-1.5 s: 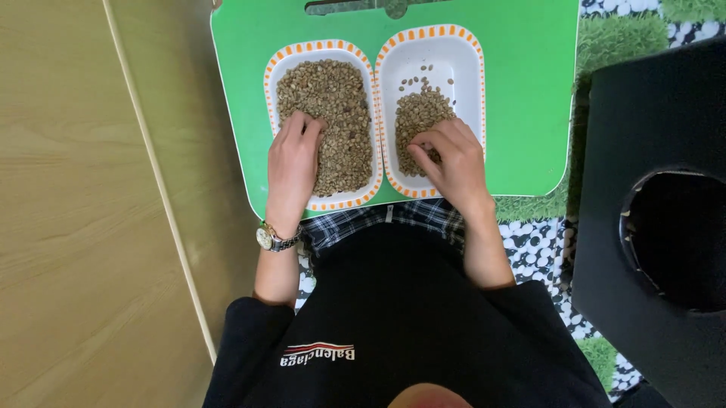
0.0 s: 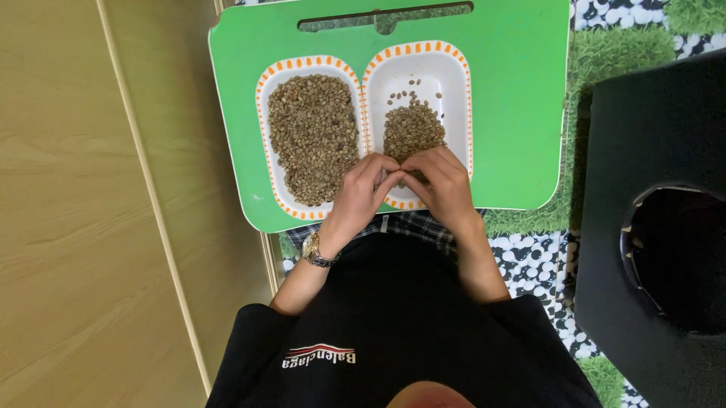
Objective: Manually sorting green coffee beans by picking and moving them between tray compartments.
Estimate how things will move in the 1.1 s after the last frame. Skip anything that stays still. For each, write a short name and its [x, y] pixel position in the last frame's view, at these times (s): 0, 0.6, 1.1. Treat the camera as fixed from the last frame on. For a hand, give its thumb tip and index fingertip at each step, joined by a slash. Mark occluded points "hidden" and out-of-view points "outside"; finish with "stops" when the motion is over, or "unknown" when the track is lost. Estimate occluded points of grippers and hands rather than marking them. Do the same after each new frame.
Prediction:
right hand: [401, 168]/[403, 165] [421, 158]/[417, 153] [424, 157]/[417, 152]

